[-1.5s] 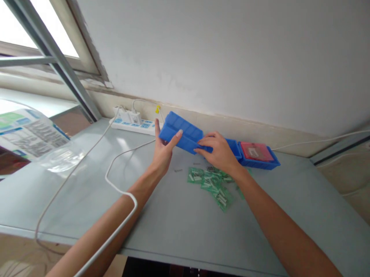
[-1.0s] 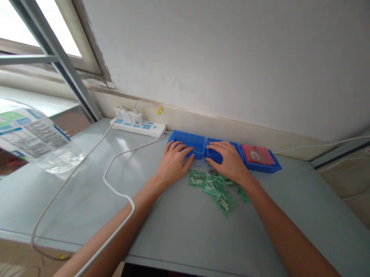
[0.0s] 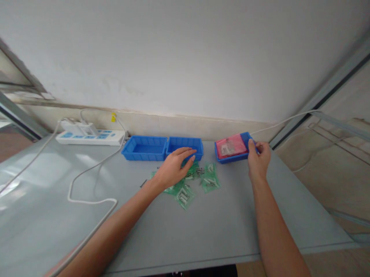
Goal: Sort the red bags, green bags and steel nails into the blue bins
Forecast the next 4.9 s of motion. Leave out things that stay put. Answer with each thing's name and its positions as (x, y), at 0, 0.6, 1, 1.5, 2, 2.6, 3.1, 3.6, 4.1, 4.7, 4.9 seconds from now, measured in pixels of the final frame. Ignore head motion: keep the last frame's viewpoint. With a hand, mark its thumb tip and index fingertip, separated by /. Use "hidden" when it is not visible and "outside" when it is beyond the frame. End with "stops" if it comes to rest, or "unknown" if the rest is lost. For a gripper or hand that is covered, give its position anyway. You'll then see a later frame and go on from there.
blue plastic bin: (235, 151) (217, 138) (207, 140) (227, 141) (220, 145) (219, 150) (219, 150) (215, 150) stops
red zip bag: hidden hidden hidden (178, 202) (164, 209) stops
left hand: (194, 158)/(197, 153) (150, 147)/(158, 137) (171, 163)/(173, 145) (193, 168)/(198, 155) (211, 177)/(214, 169) (203, 168)/(200, 152) (190, 173)/(194, 156) (178, 168)/(182, 157) (176, 166)/(179, 163) stops
right hand: (252, 141)/(255, 147) (223, 129)/(227, 133) (219, 129)/(223, 134) (242, 131)/(247, 137) (229, 145)/(234, 143) (231, 151)/(231, 143) (227, 147)/(231, 139) (188, 170)/(186, 166) (196, 162)/(198, 167) (193, 166)/(198, 169) (193, 165)/(192, 164)

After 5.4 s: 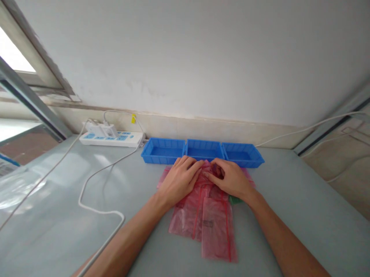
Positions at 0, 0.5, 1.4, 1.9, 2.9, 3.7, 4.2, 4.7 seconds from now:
red zip bag: (205, 173) (207, 161) (237, 149) (236, 155) (239, 155) (239, 155) hidden hidden
red zip bag: hidden hidden (217, 177) (217, 177) (211, 158) (246, 143) (238, 150) (239, 155)
left hand: (201, 170)/(206, 163) (202, 162)/(198, 145) (216, 172)/(218, 162) (217, 174)/(215, 160) (206, 154)/(211, 154) (214, 168)/(216, 163) (219, 177)/(221, 172) (227, 208)/(218, 199)
right hand: (205, 174)/(211, 171) (218, 158)/(216, 151) (240, 153)/(238, 145) (232, 153)/(230, 155) (211, 169)/(217, 146) (246, 146)/(246, 144) (235, 153)/(236, 152) (231, 154)/(229, 154)

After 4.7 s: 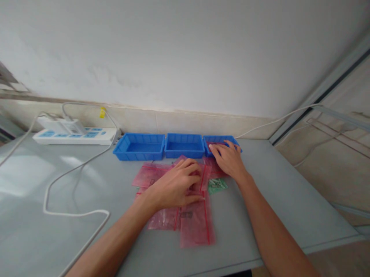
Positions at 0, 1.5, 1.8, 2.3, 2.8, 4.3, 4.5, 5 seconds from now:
red zip bag with black print: (196, 220) (215, 141) (225, 141) (218, 142) (215, 146) (213, 146) hidden hidden
red zip bag: hidden hidden hidden hidden (188, 172) (224, 137) (217, 142) (216, 144)
red zip bag: (165, 215) (165, 215) (165, 215) (165, 215) (165, 215) (165, 215) (175, 201) (182, 184)
left hand: (204, 200)/(196, 192) (193, 164)/(196, 161) (199, 171)/(200, 165) (196, 167)/(201, 158) (197, 171)/(187, 165) (199, 183)/(189, 176) (201, 178)/(188, 176) (192, 150)/(178, 160)
right hand: (211, 148)/(210, 148) (221, 143)/(217, 136) (235, 142)/(225, 136) (224, 143)/(218, 137) (219, 143)/(219, 142) (226, 138)/(228, 130) (219, 144)/(216, 136) (216, 144)/(215, 144)

